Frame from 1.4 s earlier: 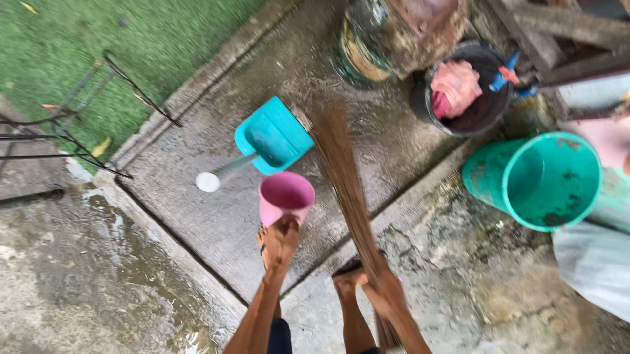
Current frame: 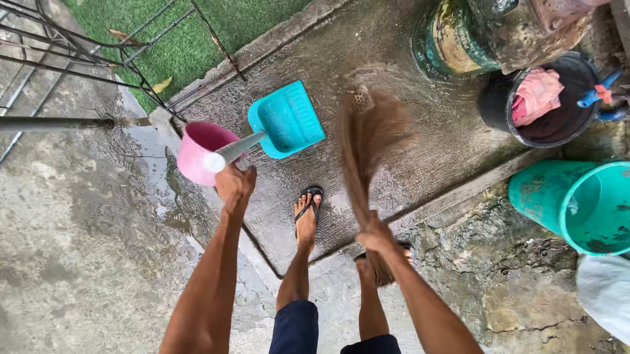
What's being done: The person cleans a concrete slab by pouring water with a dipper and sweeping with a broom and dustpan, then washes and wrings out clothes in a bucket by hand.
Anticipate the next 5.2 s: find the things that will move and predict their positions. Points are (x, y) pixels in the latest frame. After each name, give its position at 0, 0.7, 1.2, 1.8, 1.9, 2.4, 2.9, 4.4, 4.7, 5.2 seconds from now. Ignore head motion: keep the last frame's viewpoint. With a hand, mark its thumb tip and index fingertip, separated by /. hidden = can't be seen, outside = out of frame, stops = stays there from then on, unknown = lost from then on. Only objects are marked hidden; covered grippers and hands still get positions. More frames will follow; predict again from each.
pink plastic dipper: (207, 152) (291, 182) (297, 175) (315, 166) (322, 166) (332, 154) (335, 158) (246, 196) (264, 184) (353, 179)
brown stick broom: (360, 182) (412, 152) (400, 181) (430, 220) (471, 226) (459, 248) (418, 211) (406, 209) (383, 206) (437, 261)
turquoise long-handled dustpan: (285, 121) (282, 107) stops
left hand: (251, 169)/(239, 157) (298, 207)/(302, 207) (304, 199)/(309, 199) (314, 198)/(307, 182) (314, 200)/(304, 184) (330, 188)/(330, 195) (326, 187)/(330, 199) (242, 241)/(259, 238) (247, 239)/(265, 242) (316, 217)/(327, 219)
right hand: (362, 239)/(367, 230) (438, 207)/(442, 166) (437, 234)/(434, 196) (425, 300)/(447, 269) (433, 287)/(453, 278) (428, 299)/(454, 289) (418, 280)/(427, 252) (399, 255)/(400, 252) (391, 240)/(389, 236) (461, 310)/(446, 298)

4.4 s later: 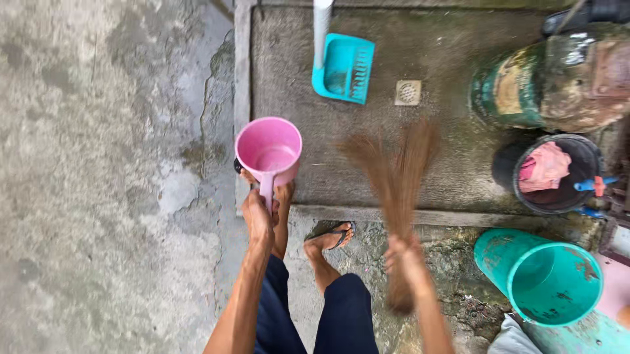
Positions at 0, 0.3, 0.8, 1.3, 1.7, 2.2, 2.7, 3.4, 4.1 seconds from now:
pink plastic dipper: (269, 151) (291, 145) (373, 161) (491, 147) (543, 216) (531, 218) (559, 238) (546, 159) (412, 99)
brown stick broom: (398, 202) (377, 194) (416, 249) (542, 183) (586, 166) stops
left hand: (255, 191)/(270, 192) (264, 190)/(278, 196) (334, 185)/(341, 190) (442, 185)/(434, 197) (487, 242)/(481, 240) (495, 210)/(492, 212) (470, 214)/(467, 216) (476, 142)/(479, 141) (378, 63)/(372, 75)
right hand: (388, 236)/(386, 235) (381, 223)/(378, 221) (433, 286)/(420, 277) (589, 229)/(558, 210) (510, 241)/(506, 232) (499, 227)/(500, 231) (539, 268)/(533, 263) (513, 177)/(508, 178) (407, 137)/(407, 143)

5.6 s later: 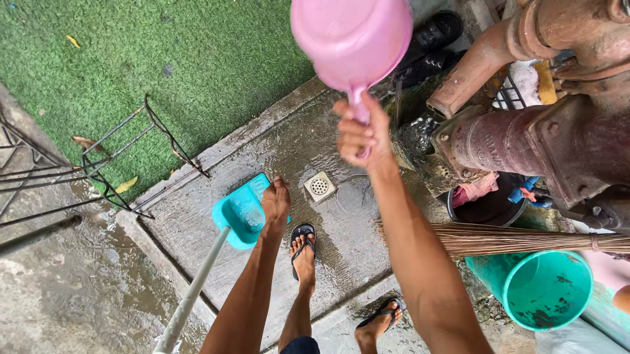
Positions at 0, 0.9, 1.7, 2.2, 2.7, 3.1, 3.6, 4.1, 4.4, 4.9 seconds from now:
pink plastic dipper: (351, 37) (523, 284) (498, 232) (488, 278) (354, 235) (302, 133) (340, 29) (327, 18) outside (327, 69)
left hand: (277, 177)/(285, 188) (406, 243)/(408, 247) (429, 261)/(434, 263) (476, 309)/(452, 283) (342, 283)/(312, 224) (291, 173)/(242, 131) (330, 57)/(289, 9) (316, 43)/outside (345, 27)/outside (310, 82)/(282, 45)
right hand: (362, 91)/(352, 117) (482, 307)/(476, 306) (494, 254)/(485, 254) (477, 330)/(472, 327) (390, 284)/(364, 310) (363, 141)/(355, 130) (367, 72)/(357, 71) (355, 75)/(345, 72) (363, 63)/(360, 64) (361, 105)/(359, 106)

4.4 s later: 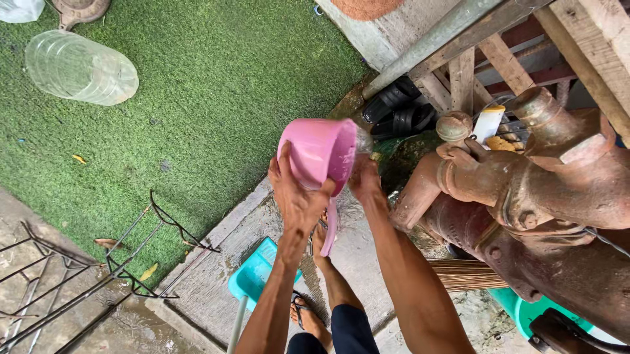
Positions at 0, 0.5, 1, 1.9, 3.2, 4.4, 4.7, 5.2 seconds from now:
pink plastic dipper: (318, 156) (325, 205) (384, 300) (402, 269) (306, 216) (295, 237) (274, 302) (314, 322)
brown stick broom: (468, 274) (468, 274) (468, 274) (559, 313) outside outside outside outside
left hand: (335, 179)/(283, 141) (312, 225)/(283, 190) (381, 326)/(355, 285) (386, 289)/(367, 254) (335, 240)/(271, 214) (318, 249)/(258, 239) (296, 322)/(235, 314) (322, 341)/(267, 327)
right hand: (355, 150)/(353, 153) (360, 193)/(358, 192) (369, 270)/(366, 269) (571, 227)/(576, 217) (401, 284)/(421, 248) (378, 326)/(378, 300) (404, 319)/(407, 304) outside/(443, 350)

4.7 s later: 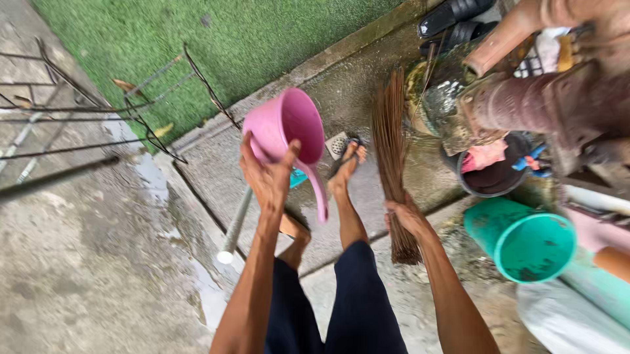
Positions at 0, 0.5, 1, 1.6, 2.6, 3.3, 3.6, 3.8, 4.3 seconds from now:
pink plastic dipper: (285, 130) (311, 165) (341, 162) (324, 178) (280, 129) (294, 152) (331, 175) (383, 180) (578, 225)
brown stick broom: (394, 172) (459, 247) (452, 252) (421, 279) (373, 215) (427, 196) (442, 256) (514, 276) (562, 308)
left hand: (300, 149)/(247, 135) (316, 178)/(271, 160) (353, 177)/(313, 152) (330, 188)/(287, 183) (307, 156)/(257, 121) (304, 169)/(255, 152) (328, 184)/(288, 168) (379, 183)/(356, 165) (586, 221)/(552, 194)
right hand: (385, 206)/(390, 200) (407, 254)/(409, 251) (420, 282)/(432, 260) (408, 296)/(421, 277) (390, 222)/(393, 210) (402, 215)/(414, 204) (387, 268)/(398, 243) (411, 281)/(424, 262) (436, 289)/(444, 280)

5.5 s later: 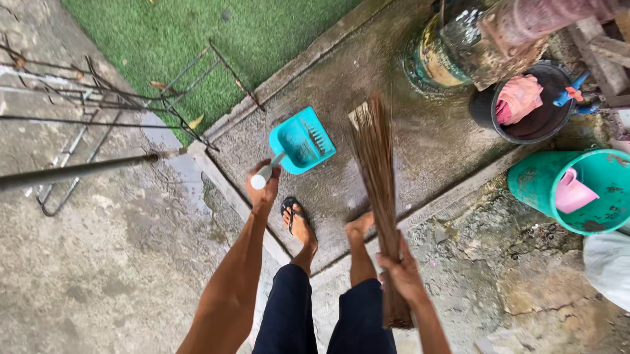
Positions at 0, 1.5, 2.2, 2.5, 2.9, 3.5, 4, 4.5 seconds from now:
brown stick broom: (382, 206) (356, 217) (367, 209) (292, 206) (389, 192) (352, 220) (388, 216) (370, 181)
turquoise long-handled dustpan: (301, 142) (275, 129) (215, 151) (220, 138) (225, 138) (241, 132) (283, 118) (282, 105)
left hand: (277, 169)/(267, 162) (283, 196)/(289, 183) (225, 206)/(217, 199) (225, 205)/(217, 198) (224, 206)/(215, 200) (227, 204)/(219, 196) (266, 185)/(259, 177) (260, 180)/(252, 173)
right hand: (378, 258)/(400, 229) (347, 230)/(343, 248) (372, 230)/(372, 233) (307, 229)/(306, 222) (384, 213)/(385, 219) (349, 257)/(356, 239) (404, 251)/(411, 238) (381, 202)/(393, 193)

